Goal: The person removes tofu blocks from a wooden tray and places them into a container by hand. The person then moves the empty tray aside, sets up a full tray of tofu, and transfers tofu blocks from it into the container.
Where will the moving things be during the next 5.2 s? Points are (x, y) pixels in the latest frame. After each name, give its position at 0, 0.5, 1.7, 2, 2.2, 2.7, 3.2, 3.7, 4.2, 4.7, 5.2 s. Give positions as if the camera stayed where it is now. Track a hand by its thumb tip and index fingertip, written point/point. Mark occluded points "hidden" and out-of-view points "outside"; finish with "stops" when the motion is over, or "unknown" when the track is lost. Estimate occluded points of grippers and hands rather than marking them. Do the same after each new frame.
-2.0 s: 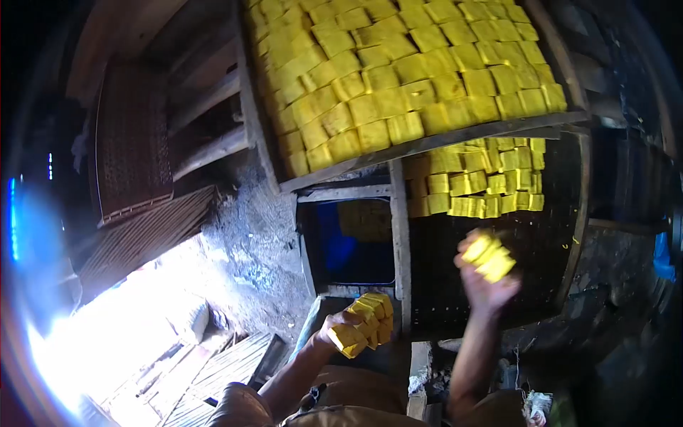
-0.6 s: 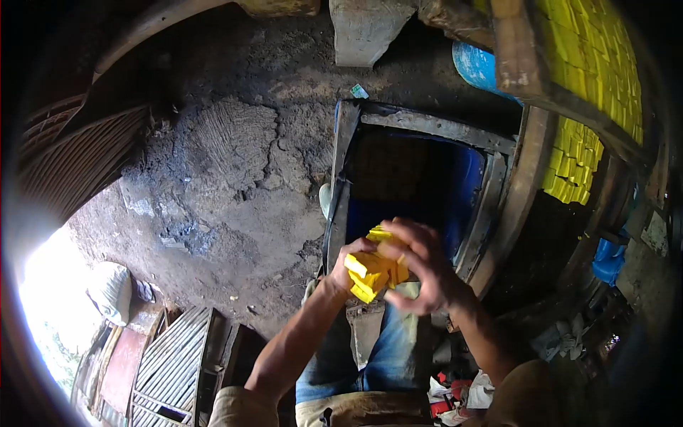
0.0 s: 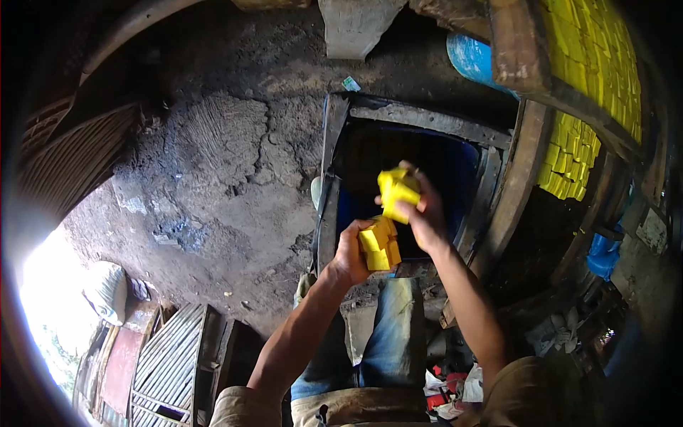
stack of yellow tofu blocks: (380, 244) (371, 245) (367, 262) (366, 259) (375, 251) (402, 196) hidden hidden hidden hidden hidden
stack of yellow tofu blocks: hidden hidden hidden hidden hidden hidden hidden hidden (581, 192) (585, 177) (589, 177)
left hand: (366, 222)/(392, 224) (355, 233)/(379, 228) (364, 241)/(384, 225) (360, 243)/(381, 224) (379, 238)/(380, 218) (370, 200)/(383, 195) (370, 240)/(372, 216) (363, 284)/(368, 261) (515, 242)/(493, 226) (594, 241)/(585, 232) (596, 234)/(587, 224)
right hand: (397, 203)/(399, 168) (394, 123)/(401, 120) (408, 142)/(409, 132) (412, 147)/(415, 135) (399, 185)/(408, 172) (399, 193)/(399, 184) (414, 155)/(411, 149) (408, 201)/(410, 179) (581, 194)/(586, 197) (584, 178)/(587, 180) (589, 179)/(590, 175)

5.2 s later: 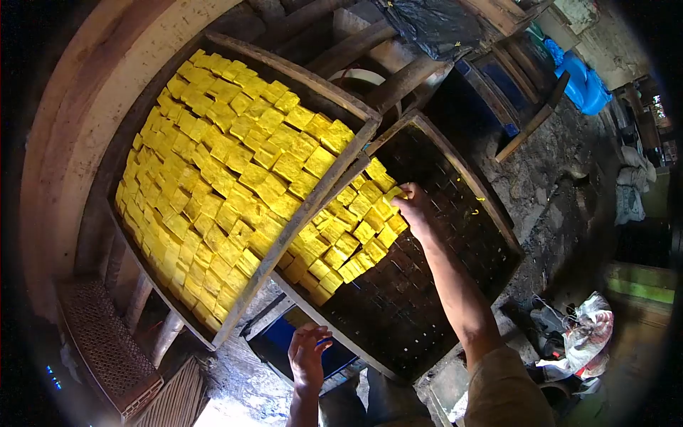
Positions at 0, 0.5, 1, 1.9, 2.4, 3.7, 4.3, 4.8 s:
stack of yellow tofu blocks: (395, 196) (379, 184) (373, 167) (345, 281) (342, 298) (316, 289) (340, 293) (332, 326)
handful of yellow tofu blocks: hidden hidden hidden (396, 228) (377, 214) (346, 197) hidden hidden
left hand: (307, 337)/(314, 326) (314, 336)/(323, 323) (320, 320)/(329, 304) (322, 270)/(335, 264) (325, 293)/(329, 272) (298, 284)/(311, 267) (313, 287)/(336, 268) (294, 311)/(331, 300)
right hand: (392, 203)/(398, 190) (378, 190)/(388, 173) (372, 163)/(382, 155) (399, 227)/(406, 217) (383, 215)/(388, 204) (349, 188)/(359, 171) (368, 288)/(370, 259) (379, 230)/(382, 220)

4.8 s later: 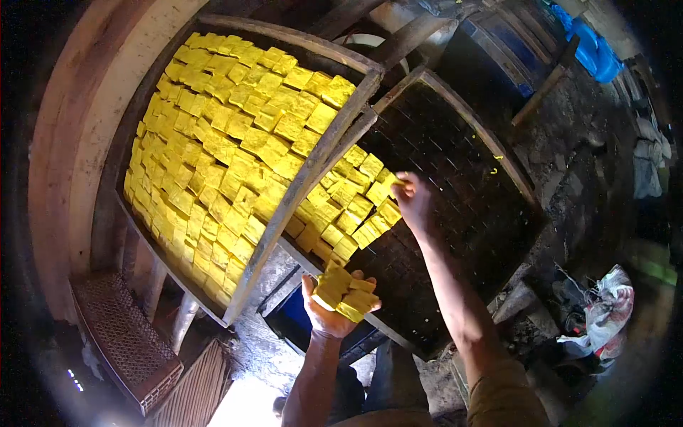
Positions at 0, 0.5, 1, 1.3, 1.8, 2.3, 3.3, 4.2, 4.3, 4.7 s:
stack of yellow tofu blocks: (344, 294) (311, 317) (306, 321) (308, 321) (326, 287) (333, 307) (309, 330) (302, 350) (302, 361) (287, 395)
handful of yellow tofu blocks: (393, 185) (376, 175) (359, 159) (344, 168) (374, 214) hidden hidden hidden hidden hidden
handful of yellow tofu blocks: hidden hidden hidden hidden hidden (383, 217) (360, 184) (327, 185) (330, 181) (355, 178)
left hand: (303, 279)/(342, 265) (280, 299)/(313, 289) (274, 305)/(314, 298) (276, 305)/(316, 294) (300, 266)/(329, 260) (312, 289)/(347, 281) (282, 323)/(313, 309) (288, 337)/(316, 334) (299, 340)/(307, 346) (277, 382)/(284, 375)
right hand: (392, 190)/(395, 179) (373, 174)/(377, 160) (358, 166)/(364, 147) (345, 153)/(350, 138) (393, 224)/(378, 189) (381, 227)/(388, 207) (356, 190)/(360, 175) (331, 173)/(328, 165) (321, 183)/(325, 157) (372, 169)/(354, 161)

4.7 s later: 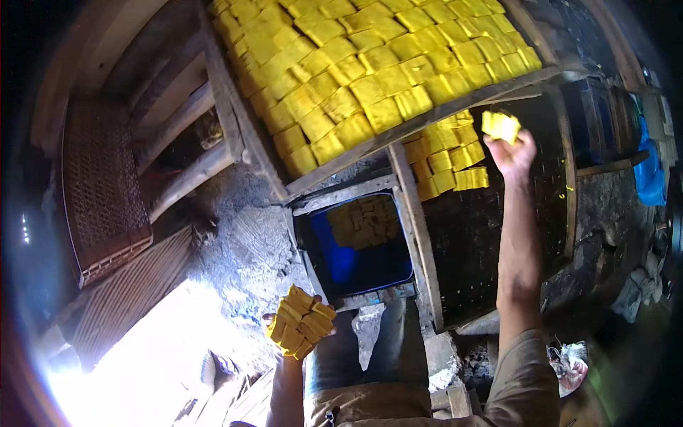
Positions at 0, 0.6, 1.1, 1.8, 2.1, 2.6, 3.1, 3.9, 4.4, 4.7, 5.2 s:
stack of yellow tofu blocks: (300, 322) (295, 322) (315, 317) (334, 309) (342, 315) (334, 313) (356, 287) (327, 306) (351, 274) hidden hidden
left hand: (291, 302)/(309, 295) (269, 318)/(294, 302) (300, 315)/(325, 302) (334, 294)/(352, 290) (328, 306)/(351, 300) (323, 308)/(343, 298) (343, 273)/(364, 272) (321, 302)/(333, 287) (327, 265)/(343, 256) (322, 293)/(334, 279) (315, 303)/(324, 288)
right hand: (521, 129)/(506, 113) (352, 247)/(354, 239) (367, 243)/(367, 232) (336, 318)/(317, 303) (368, 246)/(370, 232) (374, 240)/(378, 230) (346, 281)/(349, 268) (385, 249)/(388, 241) (346, 286)/(347, 263) (347, 249)/(346, 237) (347, 233)/(347, 226)

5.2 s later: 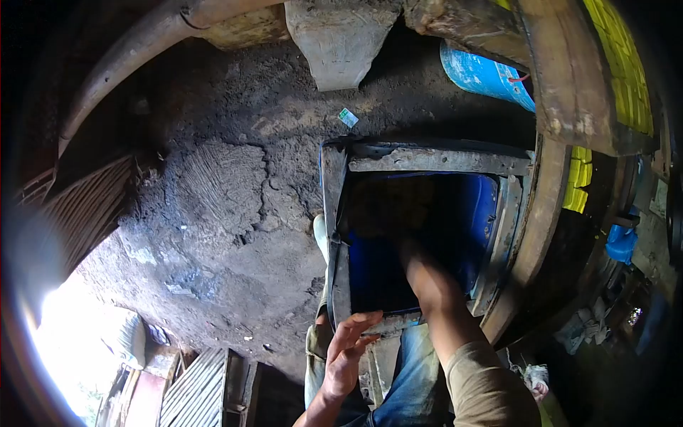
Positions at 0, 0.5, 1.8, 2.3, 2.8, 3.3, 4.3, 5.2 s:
stack of yellow tofu blocks: hidden hidden hidden hidden (596, 209) (602, 183) (611, 163) (614, 219)
left hand: (361, 347)/(366, 314) (354, 346)/(360, 319) (354, 342)/(360, 317) (360, 366)/(366, 336) (467, 344)/(463, 310) (637, 256)/(617, 231) (633, 240)/(617, 217) (609, 191)/(609, 181)
right hand: (359, 209)/(361, 200) (361, 207)/(365, 201) (363, 208)/(363, 202) (373, 221)/(374, 215) (602, 234)/(606, 224) (595, 180)/(602, 175) (606, 160)/(604, 153) (609, 210)/(612, 191)

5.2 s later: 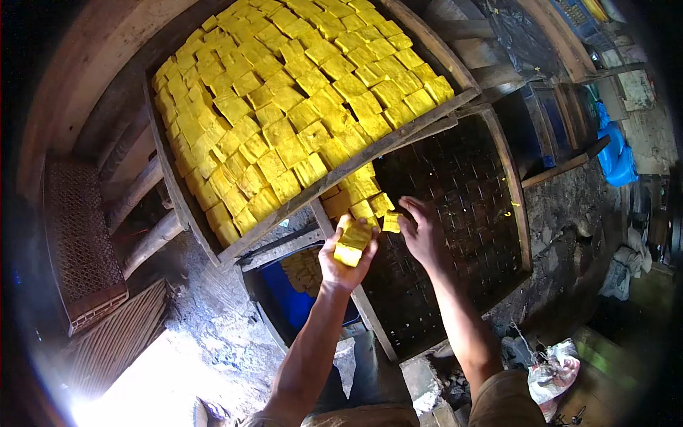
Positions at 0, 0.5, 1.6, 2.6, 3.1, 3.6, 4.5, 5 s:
stack of yellow tofu blocks: (352, 242) (330, 287) (311, 299) (305, 278) (305, 312) (306, 320) (314, 324) (315, 305)
handful of yellow tofu blocks: (393, 222) (383, 205) (368, 171) hidden hidden hidden hidden hidden
handful of yellow tofu blocks: hidden hidden hidden hidden (358, 176) (350, 205) (369, 226) (374, 253)
left hand: (335, 229)/(347, 216) (313, 280)/(327, 259) (289, 296)/(311, 272) (277, 273)/(303, 256) (274, 304)/(300, 282) (276, 304)/(302, 294) (282, 310)/(314, 297) (288, 287)/(314, 279)
right hand: (394, 223)/(400, 202) (384, 211)/(394, 195) (367, 168)/(371, 162) (331, 255)/(331, 247) (354, 179)/(361, 165) (356, 205)/(342, 194) (373, 235)/(359, 217) (378, 265)/(366, 248)

